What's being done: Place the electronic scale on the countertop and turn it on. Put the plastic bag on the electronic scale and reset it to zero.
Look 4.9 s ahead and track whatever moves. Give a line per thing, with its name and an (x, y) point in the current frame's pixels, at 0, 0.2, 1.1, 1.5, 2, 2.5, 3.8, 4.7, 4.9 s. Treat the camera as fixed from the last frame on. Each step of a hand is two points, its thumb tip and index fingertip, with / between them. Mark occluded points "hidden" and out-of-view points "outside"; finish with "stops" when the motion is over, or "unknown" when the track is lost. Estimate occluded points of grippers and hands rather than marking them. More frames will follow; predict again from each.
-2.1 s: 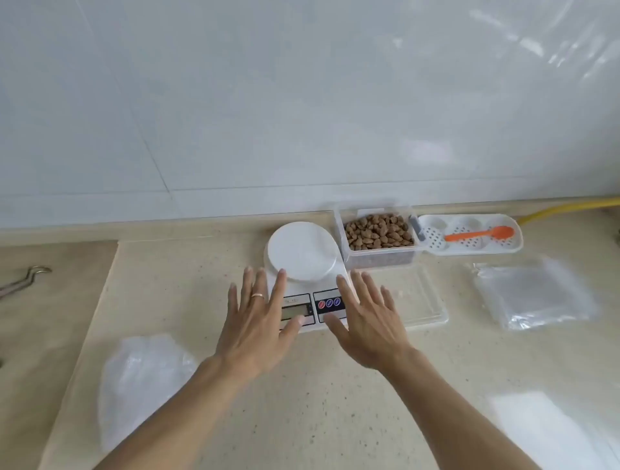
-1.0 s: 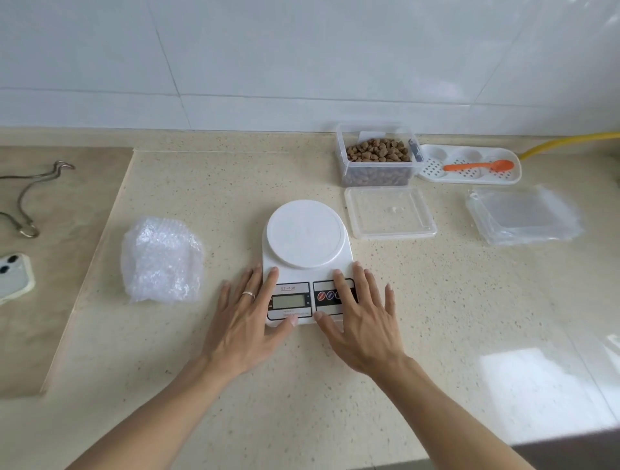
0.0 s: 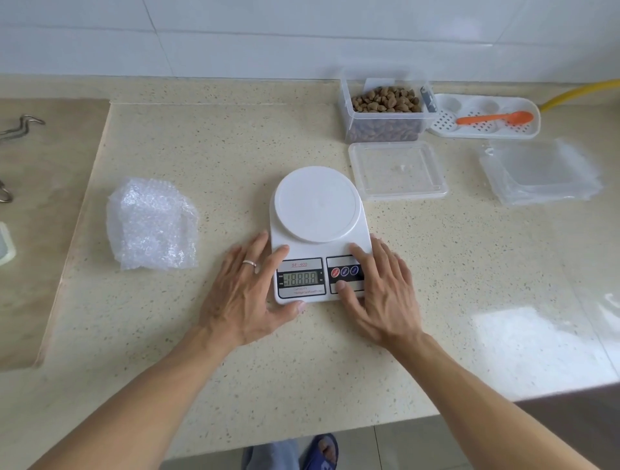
clear zip plastic bag: hidden hidden hidden hidden hidden hidden (541, 150) (476, 142) (413, 159)
left hand: (300, 302)/(280, 245) (300, 302)/(279, 245) (302, 300)/(280, 241) (302, 300)/(279, 241) (303, 299)/(280, 238) (322, 263)/(308, 219) (507, 153)/(501, 141) (428, 150)/(446, 145) (366, 144)/(382, 132)
right hand: (342, 278)/(353, 247) (342, 278)/(354, 246) (358, 266)/(362, 239) (358, 265)/(361, 240) (358, 266)/(361, 240) (388, 249)/(396, 224) (553, 180)/(555, 182) (509, 134)/(512, 134) (439, 152)/(452, 147)

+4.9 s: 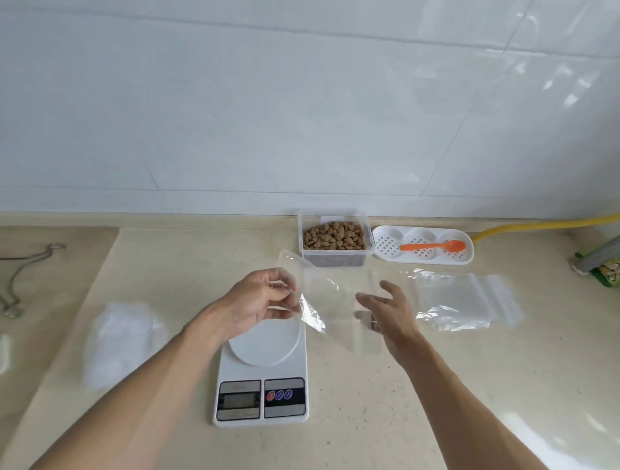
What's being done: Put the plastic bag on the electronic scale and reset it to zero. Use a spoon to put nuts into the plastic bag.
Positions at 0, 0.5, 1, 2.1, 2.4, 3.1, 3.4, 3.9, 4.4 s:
clear zip plastic bag: (329, 305) (264, 311) (261, 321) (261, 321) (261, 321) (261, 321) hidden hidden hidden
orange plastic spoon: (434, 246) (434, 246) (434, 246) (434, 246) (434, 246) (434, 246) (434, 246) (431, 249) (416, 237)
left hand: (289, 295)/(295, 293) (209, 309)/(217, 304) (212, 339)/(207, 321) (246, 419)/(217, 365) (252, 417)/(222, 359) (399, 288)/(386, 251) (425, 256)/(411, 230) (419, 255)/(406, 234) (406, 230)/(402, 240)
right hand: (357, 295)/(377, 284) (311, 316)/(326, 296) (321, 328)/(335, 313) (281, 422)/(286, 389) (297, 399)/(309, 368) (434, 285)/(445, 268) (442, 254)/(447, 241) (417, 247)/(414, 249) (410, 242)/(412, 236)

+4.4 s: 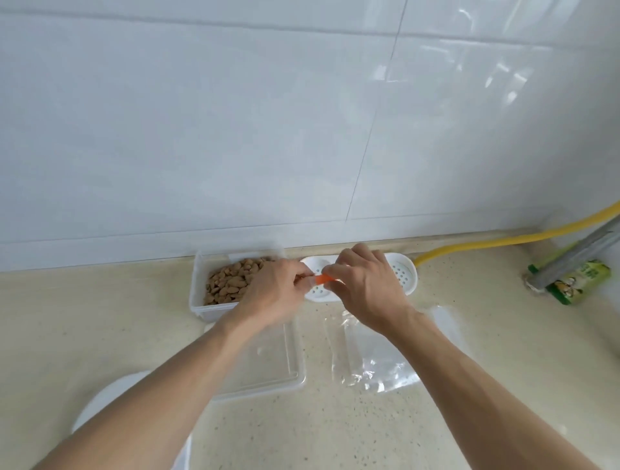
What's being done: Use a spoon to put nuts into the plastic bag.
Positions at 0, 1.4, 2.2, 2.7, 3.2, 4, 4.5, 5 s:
clear zip plastic bag: hidden (124, 417) (9, 451) outside (87, 387) (131, 303) (139, 297) (140, 285)
orange plastic spoon: (334, 278) (235, 365) (188, 361) (180, 360) (201, 330) (260, 277) (267, 276) (280, 286)
left hand: (316, 273)/(313, 286) (161, 350)/(176, 357) (113, 359)/(105, 387) (42, 339)/(31, 381) (109, 445)/(153, 301) (160, 326)/(174, 266) (177, 317)/(178, 258) (186, 294)/(186, 251)
right hand: (328, 284)/(329, 277) (201, 395)/(200, 381) (101, 409)/(123, 395) (118, 393)/(94, 395) (152, 355)/(146, 345) (263, 282)/(262, 272) (277, 271)/(273, 268) (289, 288)/(294, 281)

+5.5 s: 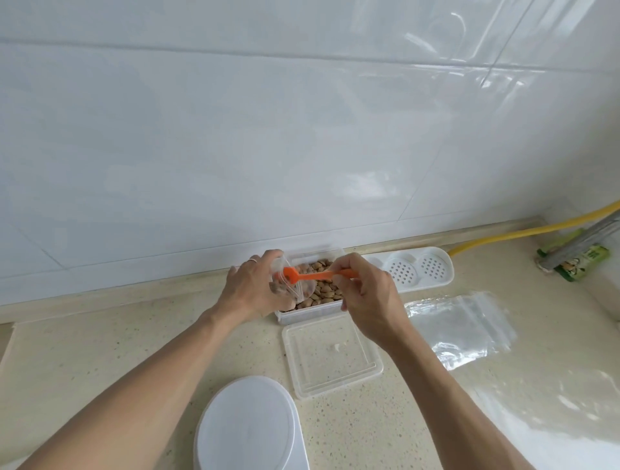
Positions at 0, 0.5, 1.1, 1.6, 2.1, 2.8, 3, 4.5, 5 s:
clear zip plastic bag: (266, 289) (261, 290) (241, 299) (251, 294) (260, 293) (246, 298) (244, 293) (255, 283) (277, 278)
orange plastic spoon: (322, 275) (328, 263) (338, 293) (330, 272) (356, 257) (343, 292) (351, 280) (343, 288) (323, 263)
left hand: (296, 300)/(282, 252) (291, 299)/(275, 250) (278, 303)/(264, 255) (290, 288)/(275, 250) (291, 292)/(273, 250) (278, 300)/(266, 265) (280, 292)/(265, 260) (274, 288)/(260, 251) (299, 285)/(280, 242)
right hand: (339, 275)/(333, 276) (353, 263)/(348, 261) (353, 293)/(353, 287) (353, 270)/(349, 267) (378, 259)/(375, 255) (360, 295)/(361, 288) (369, 284)/(370, 277) (361, 290)/(359, 285) (341, 262)/(336, 260)

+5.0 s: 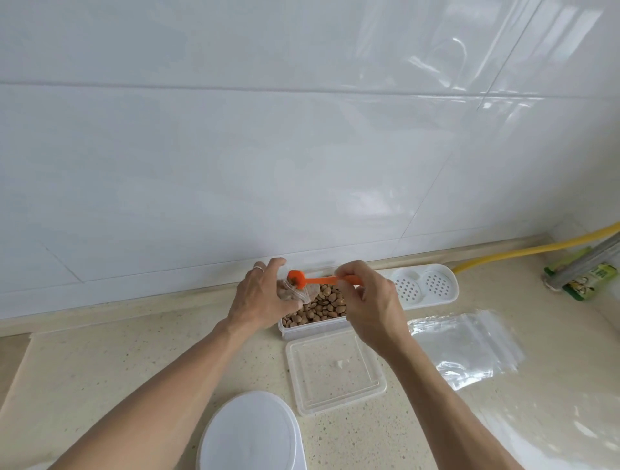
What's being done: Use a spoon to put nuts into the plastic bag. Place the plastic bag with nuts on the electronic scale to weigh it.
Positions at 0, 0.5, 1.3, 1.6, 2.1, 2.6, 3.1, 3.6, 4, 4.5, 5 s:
clear zip plastic bag: (281, 294) (274, 298) (351, 455) (376, 458) (407, 410) (352, 424) (299, 417) (281, 421) (280, 436) stops
orange plastic spoon: (325, 280) (334, 276) outside stops
left hand: (302, 301)/(285, 258) (292, 316)/(266, 270) outside/(354, 426) outside/(376, 429) outside/(399, 382) (324, 401)/(333, 426) (258, 429)/(258, 432) (233, 409)/(231, 381) outside/(217, 411) outside/(218, 428) (293, 447)/(281, 385)
right hand: (343, 279)/(337, 277) (360, 280)/(353, 280) outside outside (478, 432)/(467, 452) (439, 403)/(438, 420) (358, 395)/(354, 409) (334, 420)/(355, 394) (290, 431)/(308, 380) (290, 446)/(307, 391) (366, 427)/(378, 408)

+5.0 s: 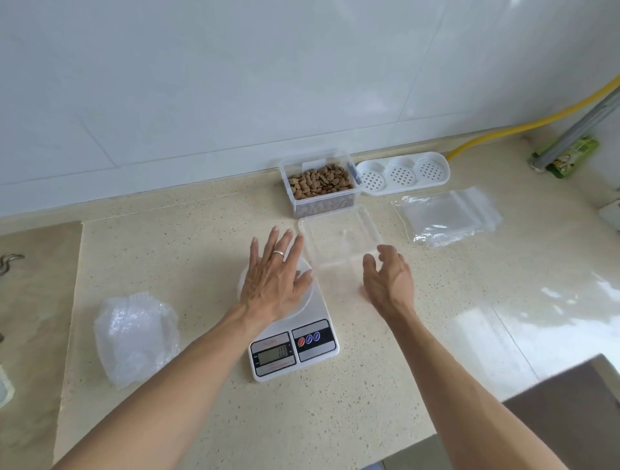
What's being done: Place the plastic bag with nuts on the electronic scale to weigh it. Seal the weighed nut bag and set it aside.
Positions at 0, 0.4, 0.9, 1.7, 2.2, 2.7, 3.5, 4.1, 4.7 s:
clear zip plastic bag: (308, 271) (307, 270) (326, 235) (356, 238) (397, 244) (520, 221) (551, 253) (560, 220) (568, 221)
left hand: (312, 268)/(298, 233) (343, 238)/(337, 221) (333, 186)/(326, 200) (362, 196)/(363, 213) (416, 192)/(410, 208) (526, 184)/(526, 195) (537, 273)/(545, 259) (544, 240)/(547, 220) (457, 225)/(443, 184)
right hand: (368, 256)/(377, 249) (345, 271)/(353, 262) (360, 219)/(358, 228) (389, 207)/(387, 224) (430, 204)/(435, 220) (565, 188)/(540, 205) (578, 255)/(584, 245) (560, 242)/(565, 228) (477, 207)/(485, 201)

